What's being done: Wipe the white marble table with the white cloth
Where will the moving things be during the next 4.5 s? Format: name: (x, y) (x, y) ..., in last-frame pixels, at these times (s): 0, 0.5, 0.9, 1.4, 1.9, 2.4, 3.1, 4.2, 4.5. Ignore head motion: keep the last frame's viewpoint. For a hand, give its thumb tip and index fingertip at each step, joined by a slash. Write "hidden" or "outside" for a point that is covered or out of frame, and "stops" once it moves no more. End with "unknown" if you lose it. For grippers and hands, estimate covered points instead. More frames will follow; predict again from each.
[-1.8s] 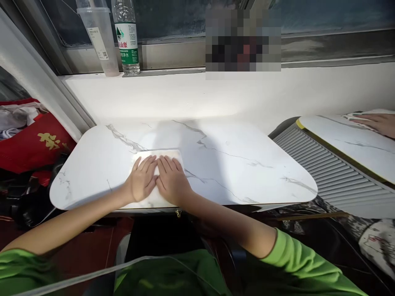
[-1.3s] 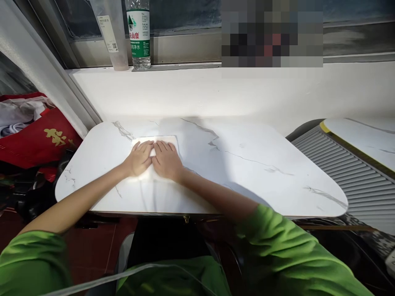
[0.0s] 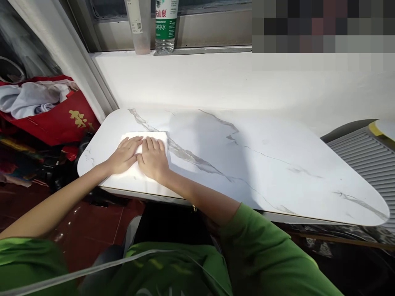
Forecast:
white cloth: (141, 156) (119, 151) (126, 124) (131, 122) (159, 165) (173, 140) (179, 118) (226, 136) (224, 119)
left hand: (139, 154)/(145, 142) (117, 150)/(123, 141) (127, 123)/(132, 117) (130, 120)/(135, 114) (158, 162)/(162, 148) (172, 141)/(174, 130) (177, 116)/(180, 110) (228, 132)/(228, 123) (224, 115)/(225, 108)
right hand: (140, 153)/(143, 140) (117, 149)/(121, 137) (128, 121)/(129, 116) (132, 118)/(133, 114) (161, 162)/(158, 147) (176, 139)/(172, 129) (182, 115)/(178, 110) (232, 132)/(225, 122) (228, 114)/(222, 107)

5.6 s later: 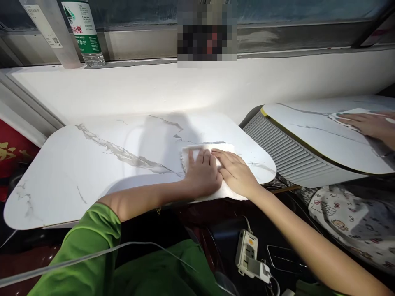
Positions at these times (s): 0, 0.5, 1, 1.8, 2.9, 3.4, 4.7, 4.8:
white cloth: (213, 172) (200, 136) (193, 120) (180, 171) (167, 130) (159, 178) (148, 130) (147, 139)
left hand: (218, 171)/(212, 155) (202, 131)/(200, 124) (193, 117)/(192, 111) (182, 170)/(182, 155) (166, 128)/(167, 121) (158, 177)/(159, 161) (146, 130)/(148, 123) (146, 136)/(149, 129)
right hand: (221, 167)/(208, 154) (204, 131)/(196, 123) (196, 117)/(189, 112) (186, 168)/(179, 153) (170, 126)/(165, 121) (163, 174)/(157, 159) (150, 128)/(147, 123) (149, 135)/(147, 128)

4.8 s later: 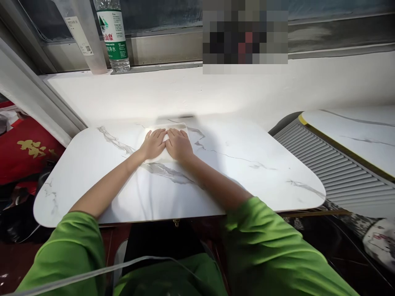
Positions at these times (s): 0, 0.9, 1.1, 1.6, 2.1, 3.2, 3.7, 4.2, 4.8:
white cloth: (166, 143) (140, 166) (134, 147) (135, 134) (119, 178) (103, 140) (112, 155) (139, 185) (147, 132)
left hand: (165, 141)/(168, 133) (136, 163)/(138, 152) (132, 144)/(135, 136) (133, 132)/(136, 125) (116, 176)/(120, 162) (100, 137)/(105, 130) (107, 151)/(112, 142) (136, 179)/(139, 165) (144, 127)/(146, 123)
right hand: (169, 139)/(166, 132) (140, 165)/(140, 151) (136, 145)/(135, 135) (135, 133)/(136, 124) (117, 178)/(121, 161) (99, 138)/(104, 129) (110, 153)/(112, 142) (140, 183)/(139, 165) (148, 129)/(146, 123)

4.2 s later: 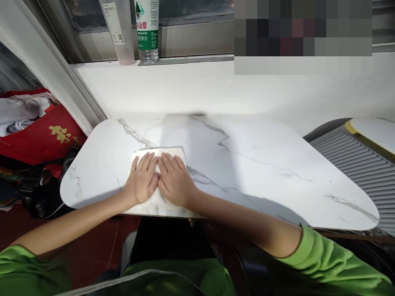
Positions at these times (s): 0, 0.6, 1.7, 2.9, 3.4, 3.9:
white cloth: (158, 178) (167, 126) (205, 176) (209, 151) (248, 186) (244, 138)
left hand: (155, 173)/(158, 159) (164, 121)/(166, 118) (210, 175)/(206, 157) (210, 148)/(210, 135) (257, 188)/(250, 165) (249, 135)/(246, 125)
right hand: (159, 177)/(158, 159) (169, 123)/(166, 117) (213, 172)/(205, 156) (215, 147)/(209, 135) (258, 186)/(246, 165) (252, 136)/(243, 127)

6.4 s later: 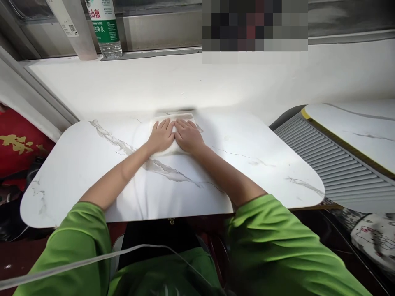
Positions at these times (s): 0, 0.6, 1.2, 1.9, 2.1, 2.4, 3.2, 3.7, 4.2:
white cloth: (174, 134) (153, 174) (138, 126) (122, 162) (106, 185) (100, 176) (112, 134) (139, 164) (163, 166)
left hand: (172, 133)/(173, 122) (151, 171)/(154, 155) (135, 125)/(140, 117) (119, 162)/(126, 148) (101, 183)/(109, 163) (97, 177)/(105, 159) (109, 132)/(112, 124) (136, 163)/(139, 150) (161, 166)/(163, 151)
right hand: (177, 131)/(174, 123) (156, 171)/(152, 155) (138, 124)/(139, 117) (121, 161)/(124, 146) (102, 183)/(108, 162) (98, 175)/(103, 158) (112, 130)/(112, 124) (140, 161)/(138, 150) (167, 163)/(160, 153)

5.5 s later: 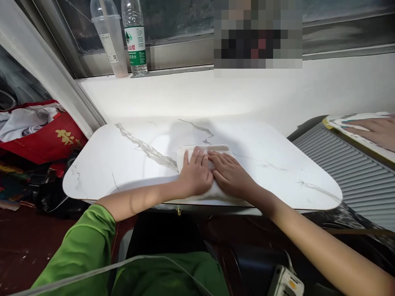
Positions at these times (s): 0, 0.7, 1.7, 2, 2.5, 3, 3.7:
white cloth: (209, 172) (220, 134) (189, 174) (176, 161) (171, 128) (164, 147) (134, 153)
left hand: (209, 170)/(206, 156) (221, 129)/(220, 121) (187, 171)/(192, 161) (173, 159)/(178, 150) (168, 127)/(172, 122) (162, 144)/(167, 137) (132, 147)/(137, 143)
right hand: (214, 168)/(205, 159) (225, 129)/(219, 125) (190, 171)/(189, 162) (179, 159)/(175, 154) (172, 126)/(170, 123) (165, 143)/(165, 137) (135, 150)/(135, 146)

